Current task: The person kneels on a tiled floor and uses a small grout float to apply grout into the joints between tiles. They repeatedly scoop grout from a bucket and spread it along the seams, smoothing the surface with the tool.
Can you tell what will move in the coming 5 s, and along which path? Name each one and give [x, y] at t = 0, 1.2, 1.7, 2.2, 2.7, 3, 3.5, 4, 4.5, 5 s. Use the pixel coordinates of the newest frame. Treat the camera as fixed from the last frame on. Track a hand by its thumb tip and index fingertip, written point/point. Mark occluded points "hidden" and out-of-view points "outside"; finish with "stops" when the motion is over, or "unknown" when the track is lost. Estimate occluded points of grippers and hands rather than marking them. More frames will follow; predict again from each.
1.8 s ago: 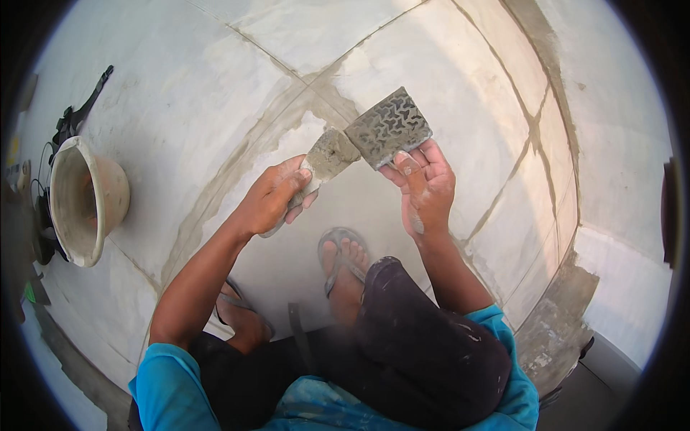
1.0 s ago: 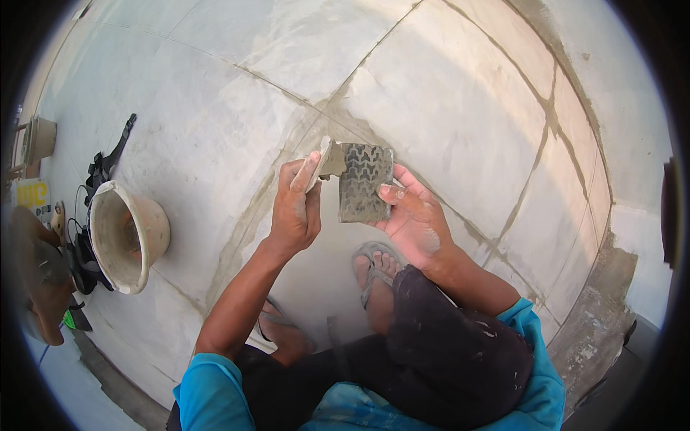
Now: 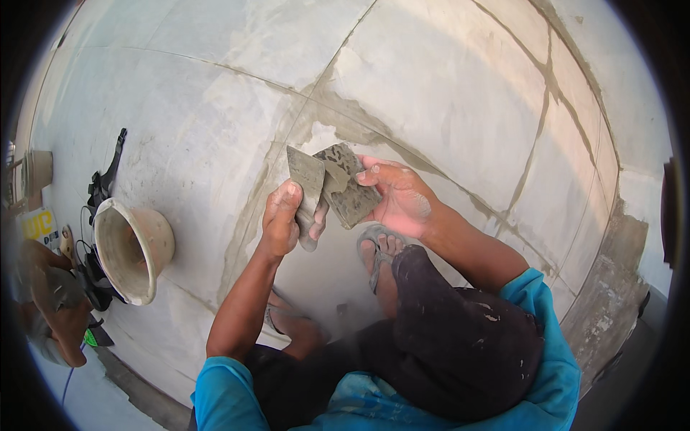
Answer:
metal putty knife: [307, 187] [161, 258] [194, 258] [193, 259] [197, 257] [188, 256] [176, 256] [181, 258] [189, 262] [181, 259]
treaded rubber grout float: [349, 185] [510, 228] [504, 217] [473, 208] [450, 200] [492, 207] [440, 173] [400, 154] [371, 127] [457, 186]
left hand: [291, 183]/[320, 189] [161, 252]/[163, 240] [189, 245]/[197, 259] [189, 247]/[198, 266] [189, 243]/[199, 261] [178, 246]/[190, 260] [170, 250]/[183, 261] [174, 253]/[185, 254] [178, 252]/[192, 263] [171, 254]/[181, 249]
right hand: [365, 171]/[340, 161] [508, 235]/[515, 222] [497, 225]/[502, 216] [475, 220]/[480, 204] [457, 209]/[462, 196] [487, 210]/[492, 206] [435, 189]/[440, 172] [399, 169]/[399, 150] [392, 133]/[378, 123] [473, 196]/[458, 185]

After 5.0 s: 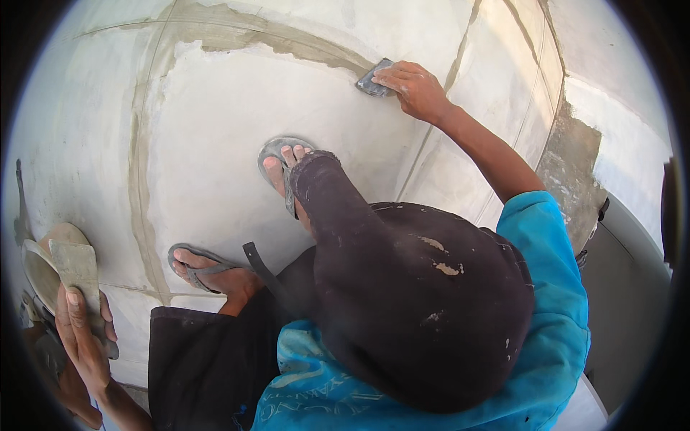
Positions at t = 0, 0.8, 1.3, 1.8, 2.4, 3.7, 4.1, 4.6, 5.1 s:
metal putty knife: [82, 284] [79, 291] [84, 289] [91, 282] [78, 280] [123, 221] [127, 225] [110, 223] [120, 204]
treaded rubber grout float: [376, 79] [351, 59] [273, 22] [239, 38] [198, 45] [100, 87] [111, 155] [122, 89] [99, 107]
left hand: [69, 288]/[80, 270] [69, 295]/[78, 277] [69, 298]/[89, 285] [74, 291]/[91, 281] [63, 287]/[85, 290] [115, 233]/[142, 240] [121, 233]/[146, 242] [105, 232]/[131, 246] [114, 214]/[136, 225]
right hand: [398, 88]/[378, 77] [350, 66]/[356, 67] [268, 38]/[274, 23] [260, 31]/[244, 28] [230, 20]/[217, 27] [123, 116]/[107, 57] [136, 159]/[97, 146] [143, 105]/[127, 63] [119, 130]/[105, 74]

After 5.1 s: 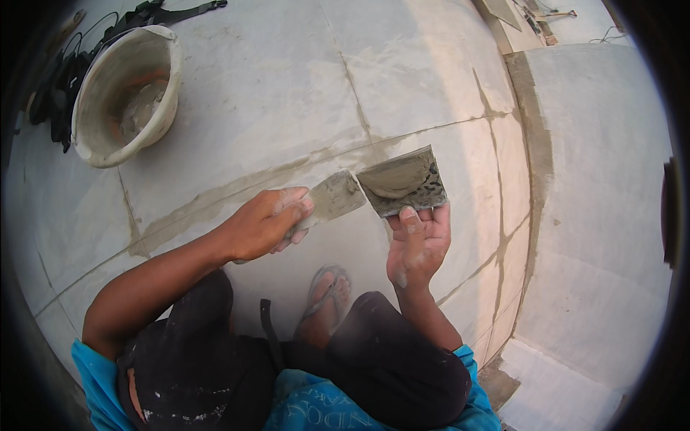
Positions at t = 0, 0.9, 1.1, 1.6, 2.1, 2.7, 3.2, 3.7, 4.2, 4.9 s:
metal putty knife: [319, 207] [300, 211] [306, 201] [304, 198] [306, 201] [293, 199] [296, 212] [297, 206] stops
treaded rubber grout float: [402, 182] [350, 194] [370, 183] [384, 178] [365, 186] [372, 188] [345, 207] [374, 183] [377, 181] [372, 184]
left hand: [309, 204]/[301, 225] [299, 204]/[300, 224] [296, 195]/[303, 214] [296, 195]/[304, 209] [298, 197]/[299, 218] [289, 194]/[296, 211] [294, 202]/[302, 220] [292, 199]/[303, 212] [297, 204]/[303, 215] [298, 201]/[309, 213]
right hand: [406, 211]/[419, 181] [371, 216]/[362, 188] [379, 209]/[382, 180] [390, 205]/[401, 176] [367, 214]/[375, 185] [384, 205]/[386, 177] [358, 217]/[354, 187] [383, 205]/[383, 177] [379, 207]/[390, 183] [377, 209]/[380, 186]

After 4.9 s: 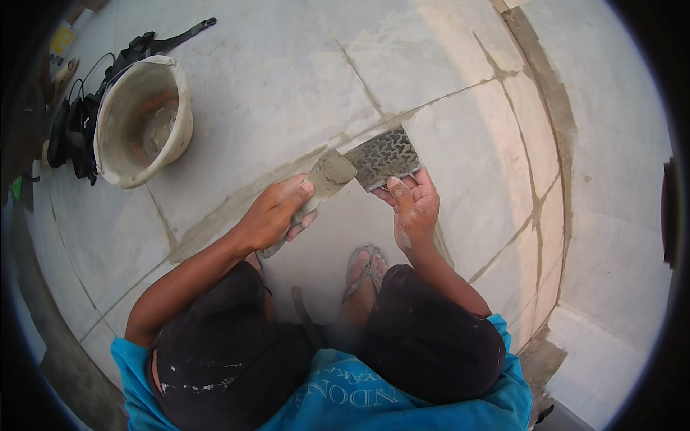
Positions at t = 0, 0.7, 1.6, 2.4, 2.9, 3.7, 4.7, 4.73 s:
metal putty knife: [317, 187] [297, 165] [107, 192] [113, 148] [116, 147] [102, 163] [151, 156] [146, 158]
treaded rubber grout float: [383, 158] [324, 183] [395, 183] [343, 152] [198, 115] [165, 136] [456, 93] [453, 91]
grout-stained plastic bucket: [143, 122] [143, 122] [142, 118] [189, 135] [192, 135] [173, 133] [216, 93] [216, 93]
left hand: [313, 184]/[327, 195] [298, 176]/[304, 140] [108, 164]/[111, 171] [140, 132]/[140, 133] [141, 131]/[142, 136] [115, 150]/[123, 145] [144, 136]/[161, 138] [138, 142]/[157, 144]
right hand: [391, 181]/[391, 160] [349, 185]/[330, 164] [412, 190]/[402, 169] [350, 147]/[344, 127] [189, 125]/[194, 119] [172, 131]/[171, 124] [475, 107]/[462, 79] [472, 105]/[458, 78]

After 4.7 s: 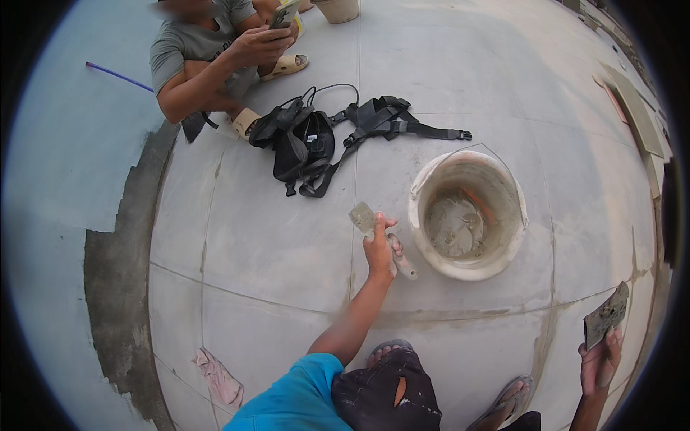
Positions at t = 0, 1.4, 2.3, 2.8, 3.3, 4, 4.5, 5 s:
metal putty knife: [376, 232] [534, 293] [601, 231] [554, 197] [538, 293] [566, 371] stops
treaded rubber grout float: [606, 316] [602, 339] [628, 344] [638, 296] [633, 279] [625, 286] [634, 276] [613, 294]
left hand: [379, 215]/[390, 226] [531, 309]/[529, 298] [598, 243]/[595, 238] [553, 202]/[558, 186] [536, 295]/[545, 266] [561, 376]/[566, 359] [562, 372]/[569, 353] [559, 370]/[569, 348]
right hand: [610, 331]/[612, 305] [605, 347]/[603, 333] [628, 353]/[630, 345] [637, 301]/[638, 295] [630, 286]/[634, 277] [625, 295]/[626, 284] [633, 280]/[634, 272] [616, 300]/[616, 290]

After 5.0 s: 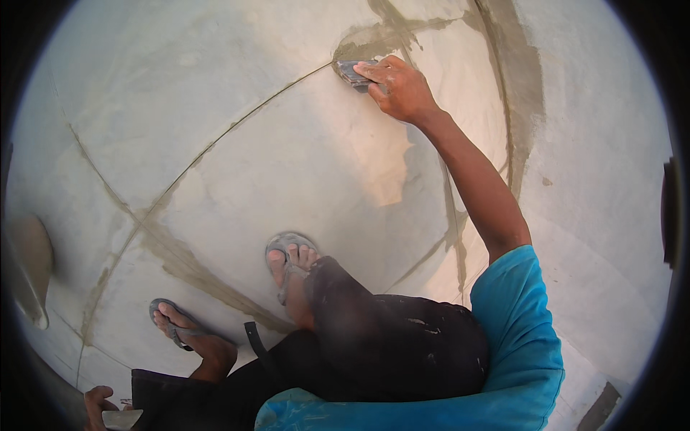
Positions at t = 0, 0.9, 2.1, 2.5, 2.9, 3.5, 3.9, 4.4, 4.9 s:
metal putty knife: [119, 419] [125, 429] [127, 423] [127, 423] [125, 420] [116, 404] [116, 406] [116, 405] [120, 408]
treaded rubber grout float: [357, 73] [369, 51] [254, 134] [293, 120] [350, 101] [329, 81] [228, 160] [269, 124] [206, 170]
left hand: [123, 412]/[106, 385] [134, 415]/[107, 387] [134, 427]/[104, 397] [133, 427]/[102, 394] [129, 424]/[99, 391] [121, 416]/[99, 386] [120, 418]/[97, 390] [115, 417]/[93, 387] [120, 423]/[94, 388]
right hand: [373, 81]/[364, 64] [370, 63]/[365, 45] [276, 147]/[258, 128] [305, 133]/[291, 111] [357, 111]/[357, 90] [334, 96]/[335, 74] [244, 173]/[232, 147] [277, 137]/[270, 115] [231, 178]/[202, 162]

